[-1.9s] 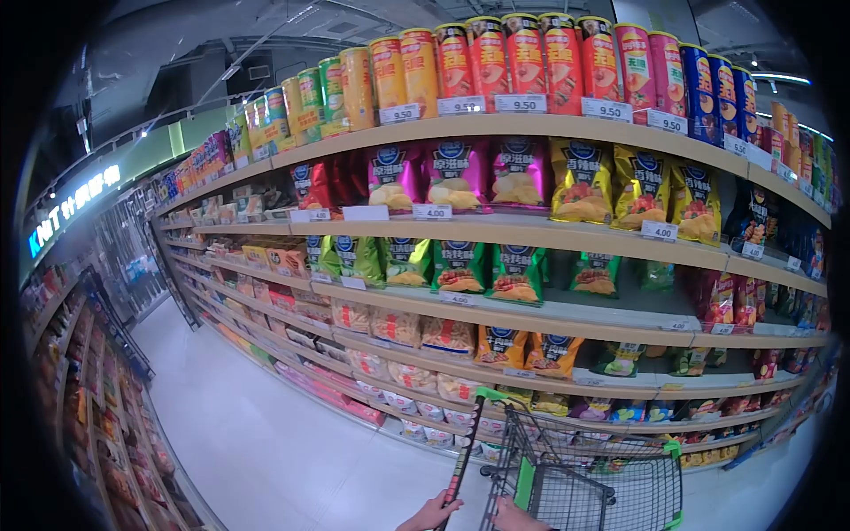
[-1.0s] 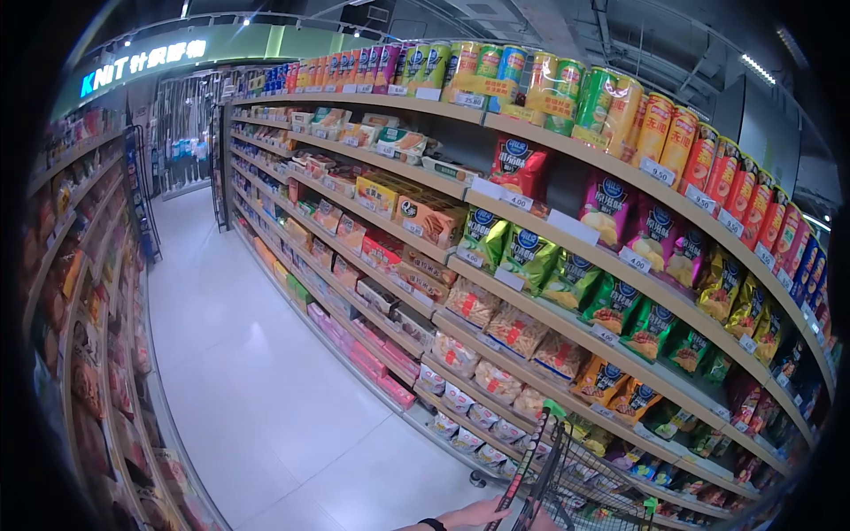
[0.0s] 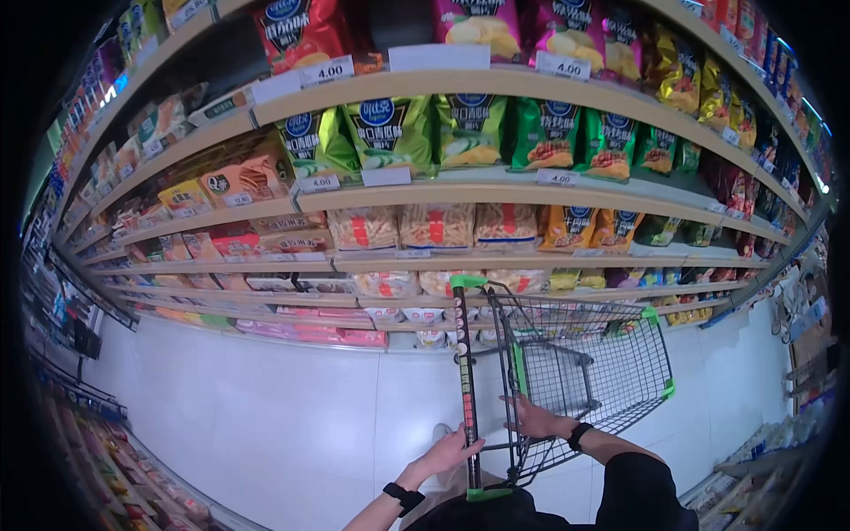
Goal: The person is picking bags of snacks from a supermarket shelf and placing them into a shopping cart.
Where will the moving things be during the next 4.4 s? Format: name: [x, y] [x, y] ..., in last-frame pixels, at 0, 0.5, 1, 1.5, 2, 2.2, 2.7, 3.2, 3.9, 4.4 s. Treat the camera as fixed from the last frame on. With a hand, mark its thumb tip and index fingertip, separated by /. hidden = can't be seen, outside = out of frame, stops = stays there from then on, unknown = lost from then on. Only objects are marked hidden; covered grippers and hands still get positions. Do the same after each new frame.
shopping cart with green trim: [564, 378] [524, 361] [511, 376] [500, 384] [483, 374] [474, 368] [471, 358] [470, 356] [476, 353] [478, 348]
left hand: [484, 443]/[468, 429] [459, 450]/[450, 436] [385, 432]/[388, 419] [289, 455]/[284, 458] [315, 407]/[314, 407] [324, 380]/[324, 381] [307, 406]/[304, 407] [322, 377]/[321, 377] [312, 400]/[310, 400] [330, 357]/[335, 357]
right hand: [506, 427]/[505, 396] [487, 425]/[487, 396] [496, 425]/[498, 393] [485, 424]/[487, 395] [471, 428]/[474, 400] [458, 426]/[462, 397] [453, 427]/[455, 400] [454, 426]/[457, 400] [459, 426]/[464, 401] [468, 406]/[469, 393]

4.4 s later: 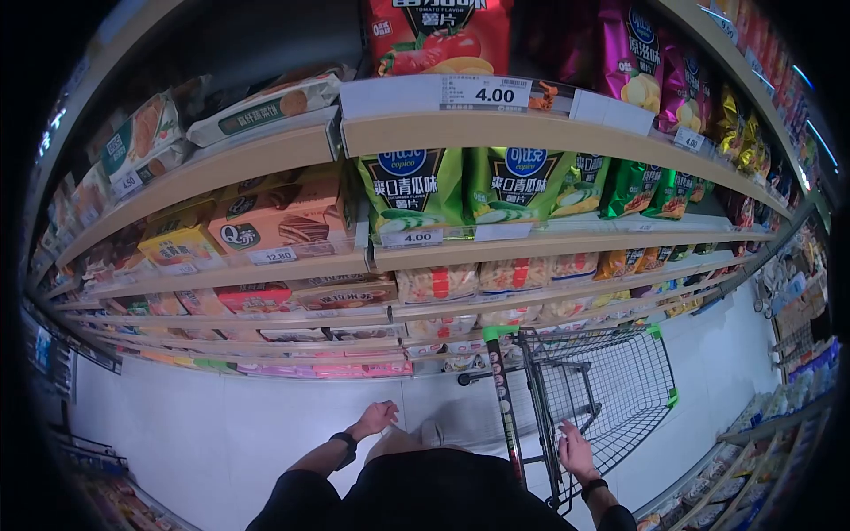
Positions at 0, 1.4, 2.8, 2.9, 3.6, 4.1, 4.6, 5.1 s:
red tomato-flavor chip bag: [440, 33] [440, 33] [473, 14] [470, 21] [389, 250] [421, 287] [433, 298] [483, 318]
left hand: [391, 415]/[395, 412] [345, 22]/[338, 3] [468, 46]/outside [463, 55]/outside [384, 293]/[356, 235] [416, 352]/[386, 276] [426, 376]/[394, 295] [467, 383]/[456, 335]
right hand: [563, 440]/[562, 429] [520, 12]/outside [489, 56]/outside [490, 60]/outside [423, 325]/[464, 214] [442, 324]/[455, 272] [456, 309]/[459, 280] [469, 352]/[456, 317]

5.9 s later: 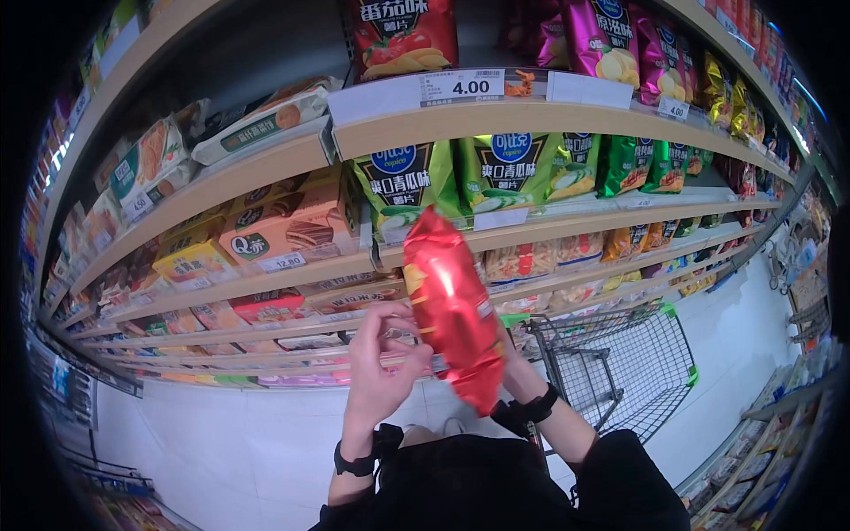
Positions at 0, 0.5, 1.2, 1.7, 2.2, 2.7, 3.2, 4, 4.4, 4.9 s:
red tomato-flavor chip bag: [454, 309] [414, 315] [328, 345] [331, 361] [389, 337] [406, 364] [395, 352] [424, 365] [421, 381] [428, 342]
left hand: [429, 347]/[408, 307] [424, 344]/[402, 313] [343, 335]/[383, 322] [337, 335]/[395, 332] [371, 369]/[360, 326] [408, 388]/[387, 333] [409, 397]/[385, 346] [404, 364]/[399, 336] [386, 338]/[376, 312] [394, 372]/[395, 339]
right hand: [463, 305]/[447, 291] [430, 330]/[455, 289] [368, 451]/[328, 397] [364, 453]/[327, 428] [438, 360]/[438, 305] [424, 389]/[423, 326] [421, 393]/[437, 320] [454, 376]/[429, 361] [447, 388]/[438, 355] [438, 379]/[460, 318]

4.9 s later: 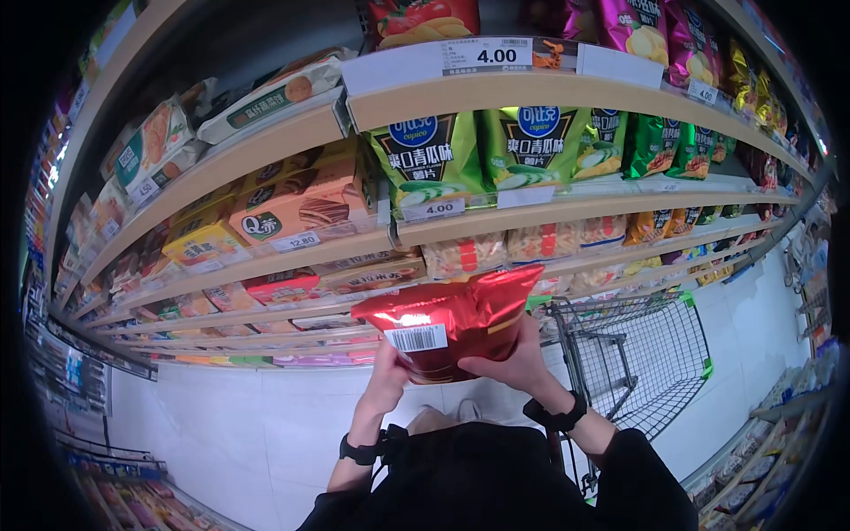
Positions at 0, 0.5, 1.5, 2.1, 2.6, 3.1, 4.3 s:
red tomato-flavor chip bag: [449, 325] [443, 324] [463, 381] [394, 428] [372, 479] [402, 511] [692, 468]
left hand: [413, 357]/[414, 321] [452, 377]/[421, 319] [448, 386]/[424, 358] [365, 445]/[343, 424] [377, 508]/[357, 465] outside/[391, 499] [690, 488]/[686, 459]
right hand: [459, 365]/[483, 301] [456, 356]/[478, 292] [470, 379]/[478, 320] [408, 430]/[403, 392] [390, 497]/[389, 449] outside/[417, 491] [695, 478]/[696, 456]

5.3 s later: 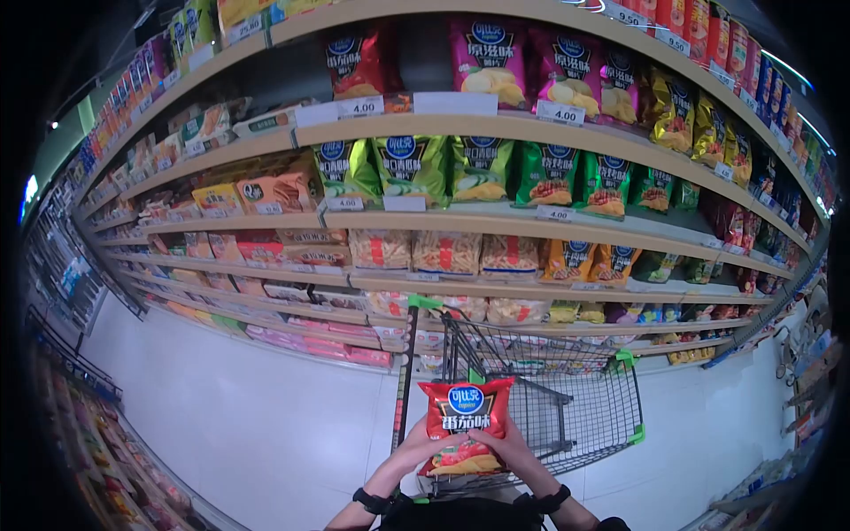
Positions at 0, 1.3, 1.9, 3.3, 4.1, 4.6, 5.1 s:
red tomato-flavor chip bag: [465, 425] [530, 392] [515, 381] [518, 374] [518, 376] [512, 387] [513, 385]
left hand: [464, 438]/[457, 411] [497, 404]/[495, 405] [497, 389]/[487, 389] [507, 398]/[511, 373] [509, 407]/[511, 397] [493, 411]/[493, 414] [486, 406]/[489, 407]
right hand: [471, 432]/[482, 408] [550, 383]/[545, 389] [531, 379]/[529, 380] [518, 399]/[515, 376] [525, 399]/[520, 389] [531, 405]/[529, 410] [532, 404]/[529, 409]

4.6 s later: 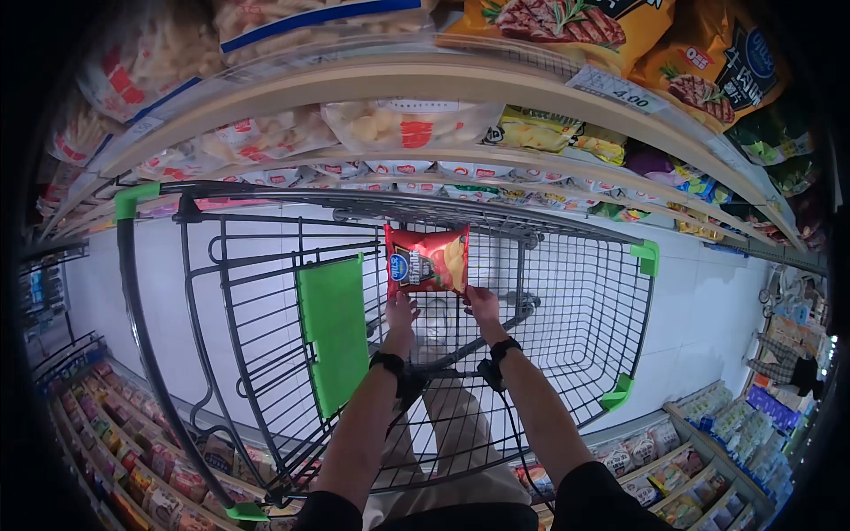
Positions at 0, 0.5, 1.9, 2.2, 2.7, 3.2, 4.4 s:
left hand: [400, 291]/[403, 292] [384, 289]/[394, 284] [398, 270]/[397, 273] [399, 249]/[397, 251] [395, 239]/[396, 246] [430, 292]/[427, 253] [407, 381]/[396, 374]
right hand: [466, 284]/[463, 288] [468, 281]/[465, 284] [479, 265]/[480, 264] [478, 246]/[474, 247] [485, 248]/[486, 250] [472, 236]/[483, 229] [477, 400]/[486, 388]

